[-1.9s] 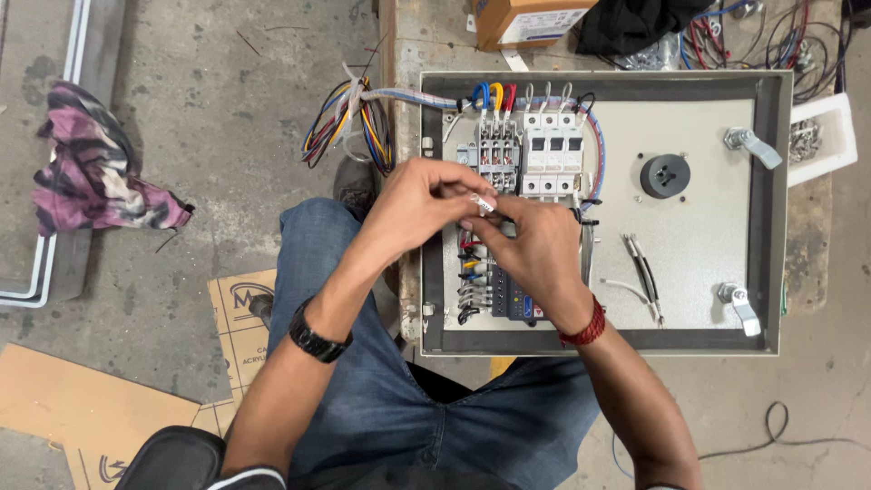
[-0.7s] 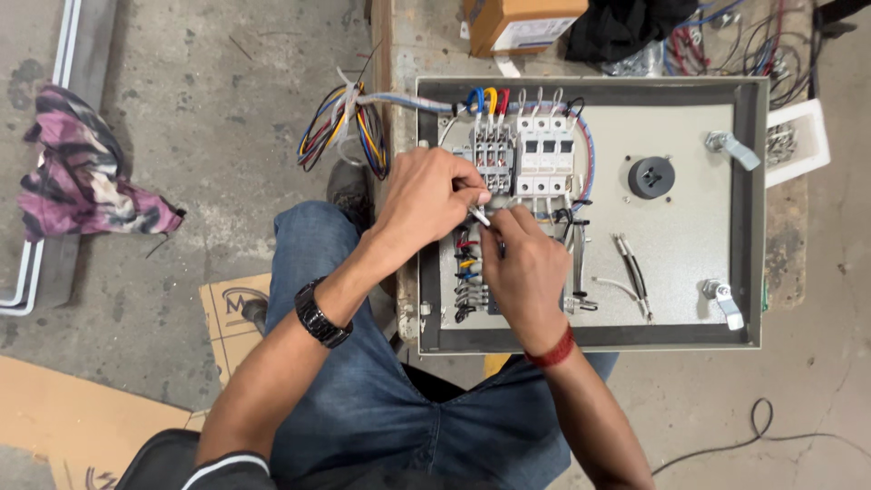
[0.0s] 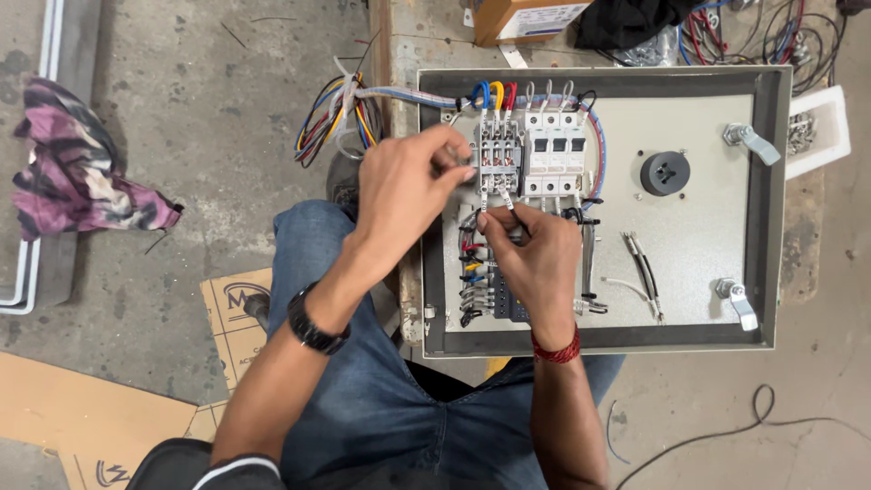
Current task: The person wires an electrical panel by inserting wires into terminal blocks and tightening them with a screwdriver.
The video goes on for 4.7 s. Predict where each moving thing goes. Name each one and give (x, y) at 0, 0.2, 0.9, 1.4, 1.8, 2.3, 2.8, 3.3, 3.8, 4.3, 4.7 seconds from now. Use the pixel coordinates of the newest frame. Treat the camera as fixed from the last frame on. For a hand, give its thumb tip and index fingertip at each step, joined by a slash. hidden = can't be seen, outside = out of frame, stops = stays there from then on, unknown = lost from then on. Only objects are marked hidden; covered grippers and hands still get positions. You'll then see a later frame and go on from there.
short black wire with white ferrules: (509, 222) (506, 219) (502, 221) (486, 219) (486, 221) (480, 213) (476, 218) stops
left hand: (474, 174)/(468, 157) (485, 187)/(485, 179) (468, 183)/(463, 182) (483, 197)/(481, 201) (483, 206)/(480, 205) (479, 206)/(480, 206) (479, 208)/(477, 206) (478, 196)/(475, 203) (472, 192)/(474, 212) (465, 183)/(466, 203) (468, 194)/(470, 212)
right hand: (487, 219)/(493, 216) (487, 216)/(494, 212) (488, 207)/(495, 211) (486, 220)/(497, 208) (506, 215)/(506, 211) (487, 215)/(492, 204) (481, 209)/(487, 196) (481, 232)/(477, 201) (471, 243)/(471, 204) (472, 237)/(471, 201) (537, 252)/(538, 213)

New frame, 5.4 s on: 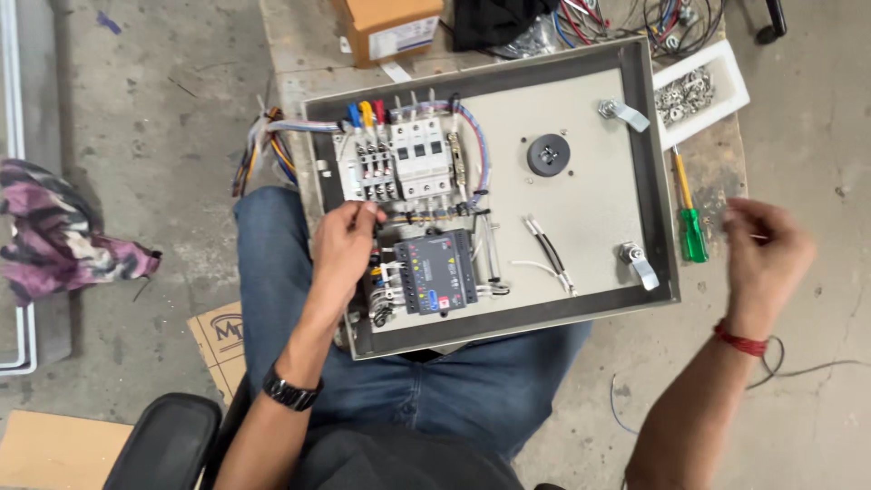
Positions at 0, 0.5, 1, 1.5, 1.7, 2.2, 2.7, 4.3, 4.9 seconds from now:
green-handled screwdriver with yellow shaft: (689, 208) (689, 208) (689, 208) hidden hidden hidden hidden (736, 234) (404, 166)
right hand: (734, 215)/(733, 204) (556, 181)/(552, 168) (479, 209)/(472, 198) (364, 195)/(345, 186) (363, 192)/(361, 190) (364, 188)/(363, 187) (363, 202)/(366, 194) (730, 243)/(745, 233) (464, 145)/(472, 97)

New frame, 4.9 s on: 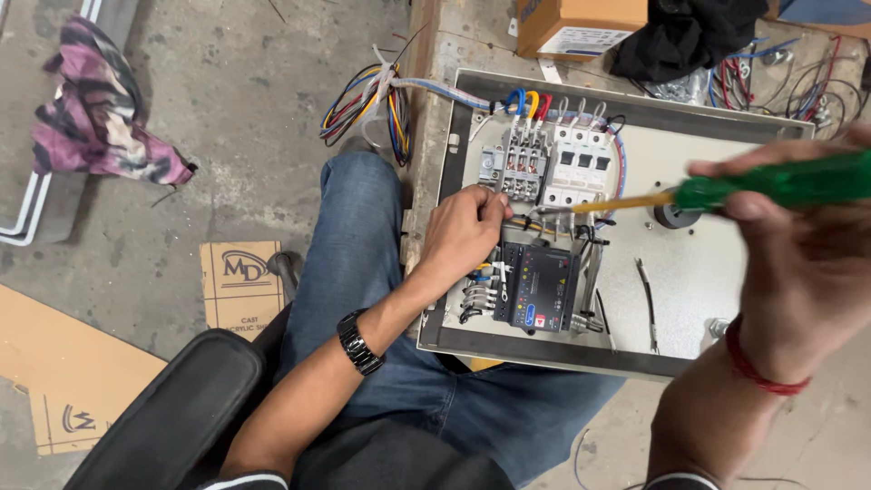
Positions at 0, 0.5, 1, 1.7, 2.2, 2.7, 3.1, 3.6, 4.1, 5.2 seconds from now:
green-handled screwdriver with yellow shaft: (680, 196) (614, 156) (600, 164) (585, 170) (568, 144) (574, 142) (584, 145) (594, 167) (594, 166) (587, 181)
right hand: (743, 196)/(788, 155) (661, 148)/(747, 93) (631, 169)/(756, 73) (611, 178)/(680, 82) (585, 141)/(653, 45) (580, 166)/(641, 69) (606, 143)/(679, 53) (620, 161)/(717, 95) (613, 170)/(703, 106) (604, 196)/(652, 144)

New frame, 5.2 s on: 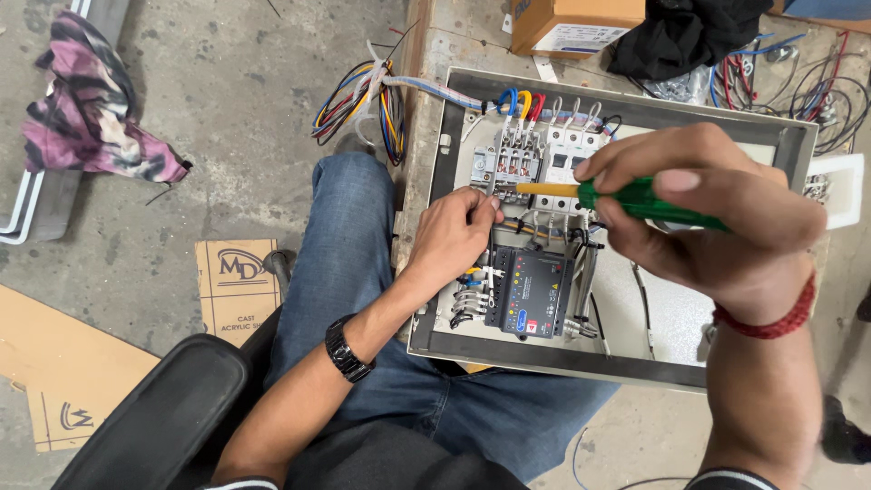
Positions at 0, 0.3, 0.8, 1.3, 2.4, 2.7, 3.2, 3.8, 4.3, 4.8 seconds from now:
green-handled screwdriver with yellow shaft: (585, 192) (561, 182) (583, 172) (572, 168) (593, 177) (578, 159) (609, 149) stops
right hand: (603, 210)/(654, 160) (579, 213)/(604, 145) (572, 175)/(641, 95) (569, 137)/(629, 68) (549, 158)/(597, 114) (542, 159)/(588, 113) (558, 121)/(613, 73) (604, 174)/(626, 87) (577, 191)/(617, 94) (560, 182)/(600, 139)

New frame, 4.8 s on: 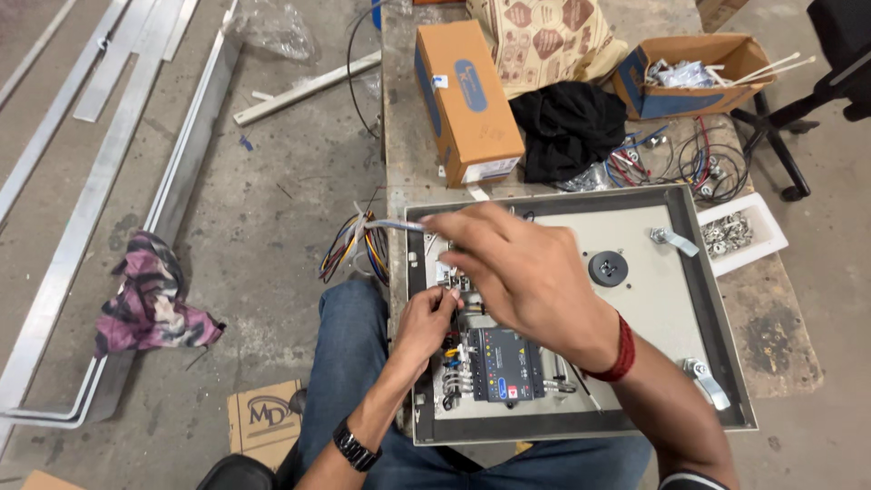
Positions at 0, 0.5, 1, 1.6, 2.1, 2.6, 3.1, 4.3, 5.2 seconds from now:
green-handled screwdriver with yellow shaft: (458, 249) (455, 247) (443, 254) (445, 241) (439, 245) (445, 231) (448, 249) (466, 260) (476, 266)
right hand: (434, 272)/(452, 242) (446, 247)/(448, 213) (445, 245)/(447, 207) (480, 210)/(466, 225) (490, 218)/(468, 238) (490, 174)/(473, 177) (463, 261)/(471, 229) (501, 249)/(521, 235) (505, 261)/(525, 258)

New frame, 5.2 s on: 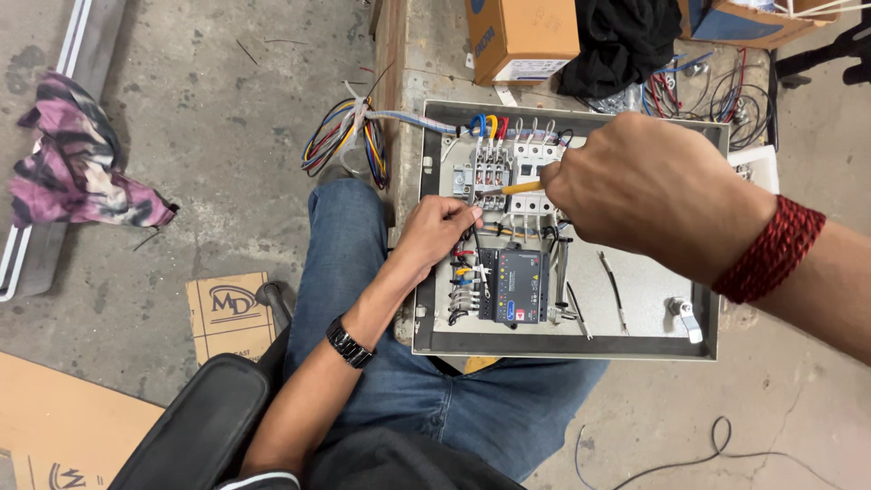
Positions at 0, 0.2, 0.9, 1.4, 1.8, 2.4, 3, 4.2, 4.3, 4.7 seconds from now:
green-handled screwdriver with yellow shaft: (544, 184) (543, 182) (667, 255) (499, 279) (492, 287) (478, 275) (476, 269) (647, 168) (623, 154) (591, 155)
left hand: (480, 211)/(476, 227) (480, 212)/(476, 228) (466, 222)/(468, 226) (462, 231)/(465, 227) (465, 228)/(470, 227) (465, 226)/(468, 221) (471, 222)/(467, 216) (485, 210)/(484, 177) (488, 223)/(482, 181) (485, 226)/(482, 183)
right hand: (581, 182)/(606, 182) (574, 178)/(610, 188) (616, 265)/(639, 264) (478, 277)/(492, 274) (478, 281)/(486, 277) (472, 279)/(479, 273) (474, 277)/(480, 264) (695, 163)/(812, 118) (661, 147)/(773, 100) (614, 148)/(703, 88)

